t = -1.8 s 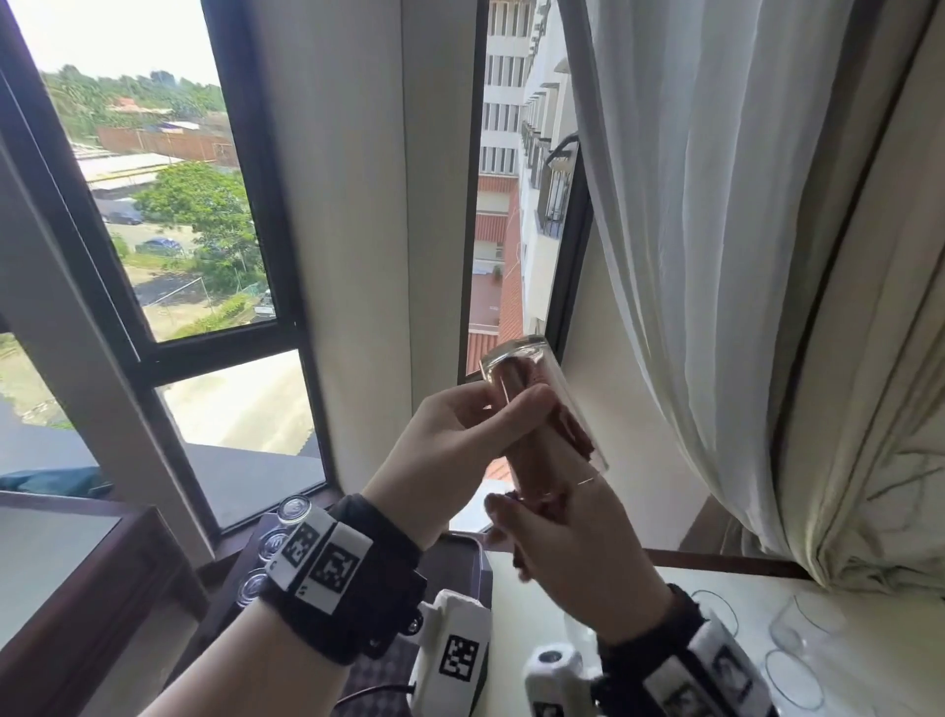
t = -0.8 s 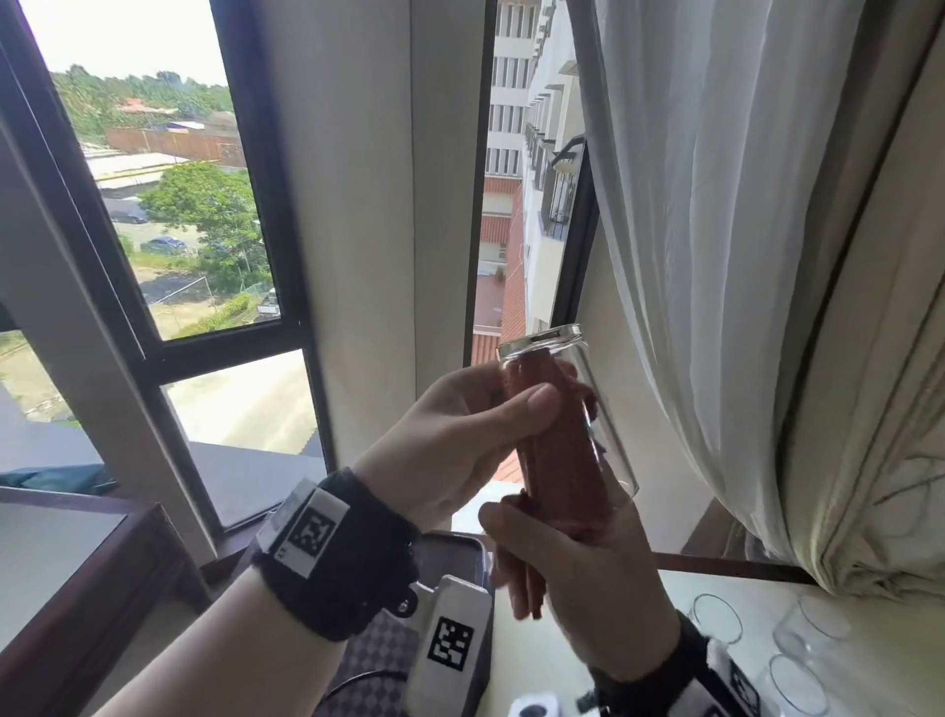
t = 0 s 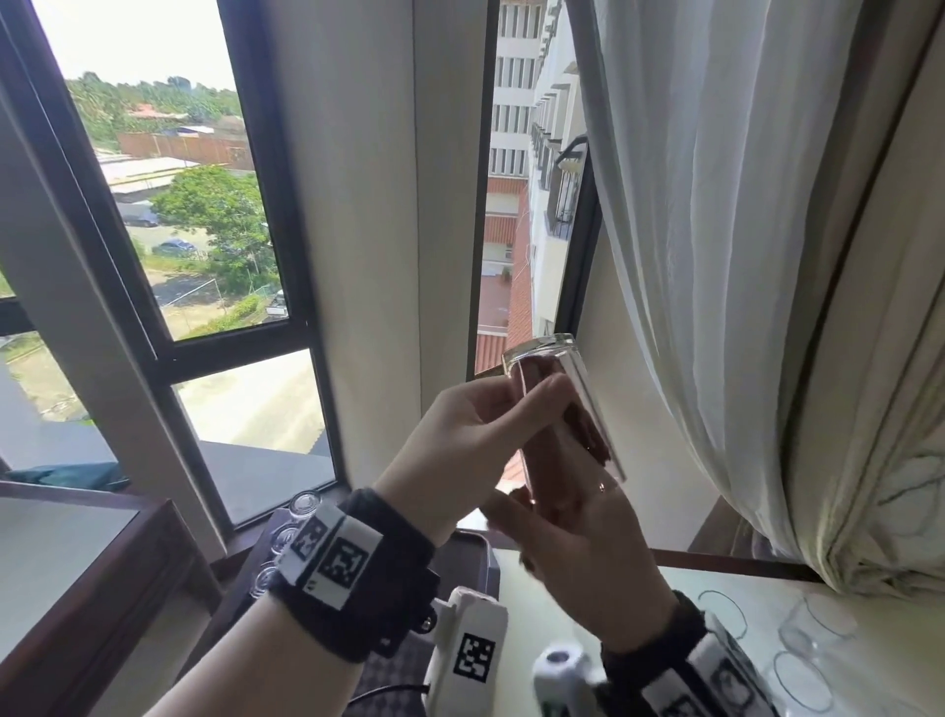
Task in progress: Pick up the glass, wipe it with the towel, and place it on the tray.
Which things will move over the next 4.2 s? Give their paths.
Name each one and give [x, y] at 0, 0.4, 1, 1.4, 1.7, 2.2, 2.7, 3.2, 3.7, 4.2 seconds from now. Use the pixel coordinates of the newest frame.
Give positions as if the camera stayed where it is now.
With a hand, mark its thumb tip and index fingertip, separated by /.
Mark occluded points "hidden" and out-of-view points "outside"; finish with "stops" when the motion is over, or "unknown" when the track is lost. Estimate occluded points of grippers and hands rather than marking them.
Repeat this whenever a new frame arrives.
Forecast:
clear drinking glass: [563, 417] [573, 387] [594, 473] [522, 493] [348, 494] [221, 610] [251, 641] stops
red towel: [558, 441] [603, 436] [593, 512] [522, 530] [440, 588] [345, 640] [403, 698] [513, 701] [707, 669] [719, 691]
left hand: [565, 386]/[562, 424] [521, 382]/[548, 380] [598, 450]/[603, 433] [534, 477]/[530, 481] [333, 486]/[353, 455] [251, 610]/[214, 589] [273, 648]/[243, 623] [280, 640]/[216, 621] outside outside/[562, 710]
right hand: [499, 490]/[518, 412] [597, 430]/[577, 436] [517, 588]/[539, 551] [446, 610]/[465, 484] [390, 609]/[396, 571] [350, 635]/[325, 610] [404, 702]/[387, 673] [512, 701]/[500, 664] [705, 649]/[706, 642] [722, 674]/[708, 657]

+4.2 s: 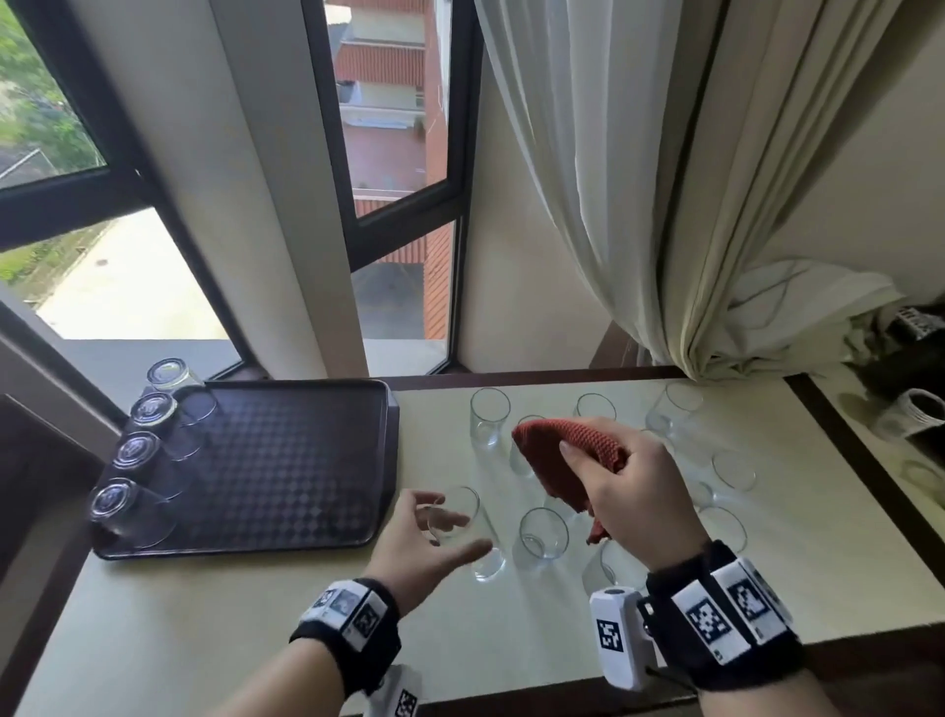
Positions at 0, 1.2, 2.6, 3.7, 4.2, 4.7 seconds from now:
clear drinking glass: [467, 532] [333, 176] [360, 196] [367, 192] [359, 189] [349, 164]
red towel: [564, 455] [324, 120] [366, 87] [355, 57] [356, 70] [332, 55]
left hand: [491, 545]/[446, 504] [281, 52]/[358, 129] [289, 52]/[346, 115] [281, 26]/[380, 149] [262, 10]/[354, 115] outside/[361, 92]
right hand: [568, 442]/[557, 430] [310, 199]/[309, 80] [334, 130]/[330, 13] [327, 89]/[352, 29] [347, 102]/[284, 35] [337, 116]/[252, 17]

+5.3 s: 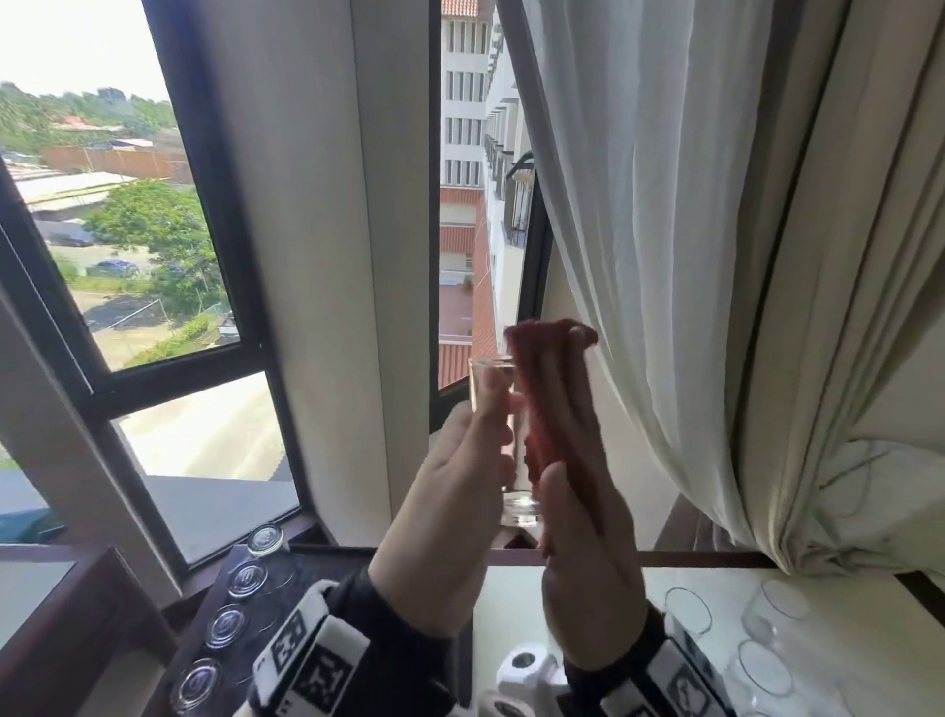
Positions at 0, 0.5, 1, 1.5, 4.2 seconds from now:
clear drinking glass: [506, 441] [486, 422] [469, 370] [499, 426] [490, 361]
red towel: [549, 407] [524, 415] [507, 438] [536, 407] [509, 498]
left hand: [501, 369]/[539, 414] [473, 353]/[508, 385] [443, 329]/[511, 364] [490, 363]/[532, 403] [548, 339]/[465, 351]
right hand: [543, 445]/[543, 369] [525, 451]/[509, 372] [511, 491]/[488, 405] [542, 443]/[524, 382] [518, 486]/[517, 436]

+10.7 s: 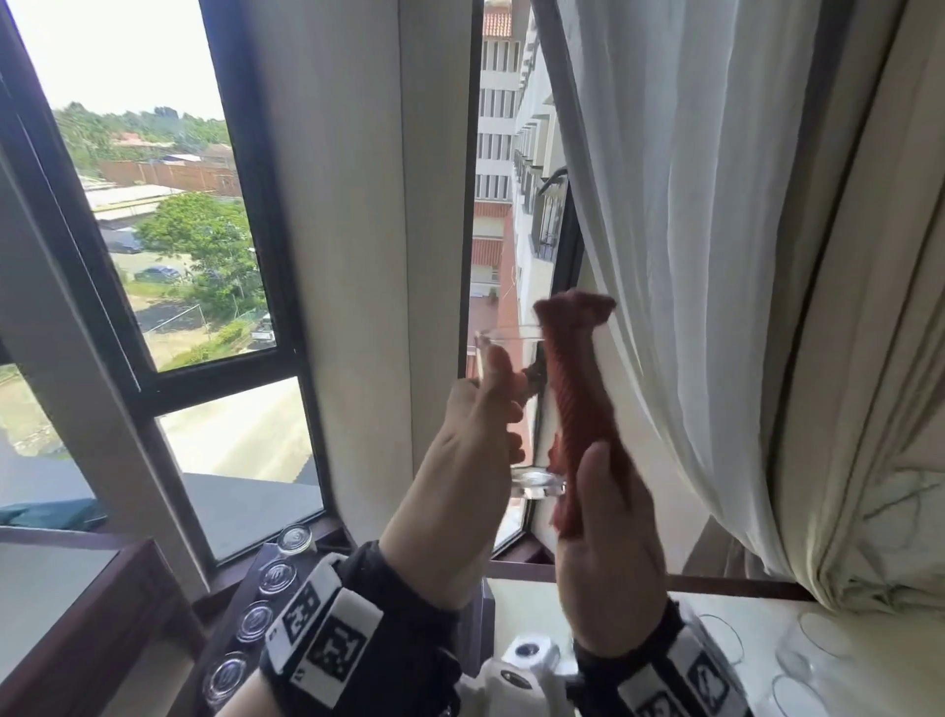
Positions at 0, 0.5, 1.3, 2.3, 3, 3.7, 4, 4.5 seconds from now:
clear drinking glass: hidden [479, 389] [506, 381] [531, 423] [540, 441] [530, 463] [549, 432] [515, 365]
red towel: hidden [523, 390] [493, 533] [581, 458] [617, 402] [561, 410] [604, 439] [569, 426]

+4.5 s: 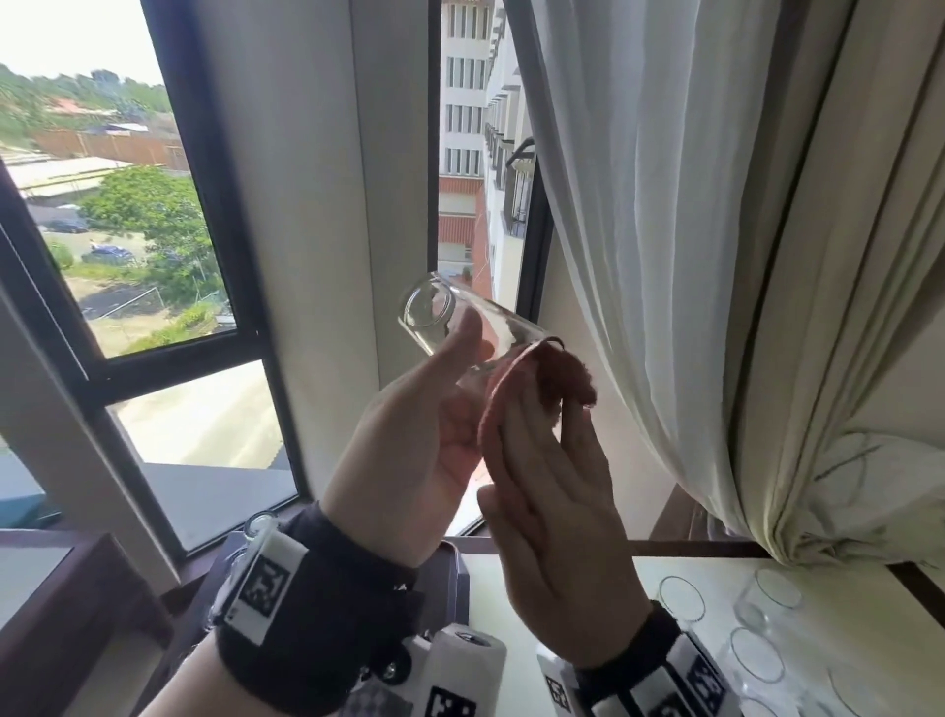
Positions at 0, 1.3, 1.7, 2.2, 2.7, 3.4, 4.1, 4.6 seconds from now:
clear drinking glass: [475, 337] [527, 400] [520, 374] [527, 422] [525, 408] [514, 373] [533, 393] [491, 410]
red towel: [532, 399] [519, 443] [564, 418] [528, 461] [523, 440] [549, 409] [530, 424] [499, 431]
left hand: [474, 327]/[508, 361] [536, 416]/[539, 429] [494, 374]/[535, 400] [526, 415]/[530, 418] [517, 399]/[529, 408] [481, 372]/[510, 384] [516, 375]/[529, 384] [501, 391]/[496, 428]
right hand: [499, 474]/[509, 380] [481, 497]/[459, 431] [529, 435]/[531, 414] [461, 533]/[471, 466] [460, 510]/[459, 446] [526, 419]/[517, 436] [463, 484]/[476, 430] [475, 517]/[455, 423]

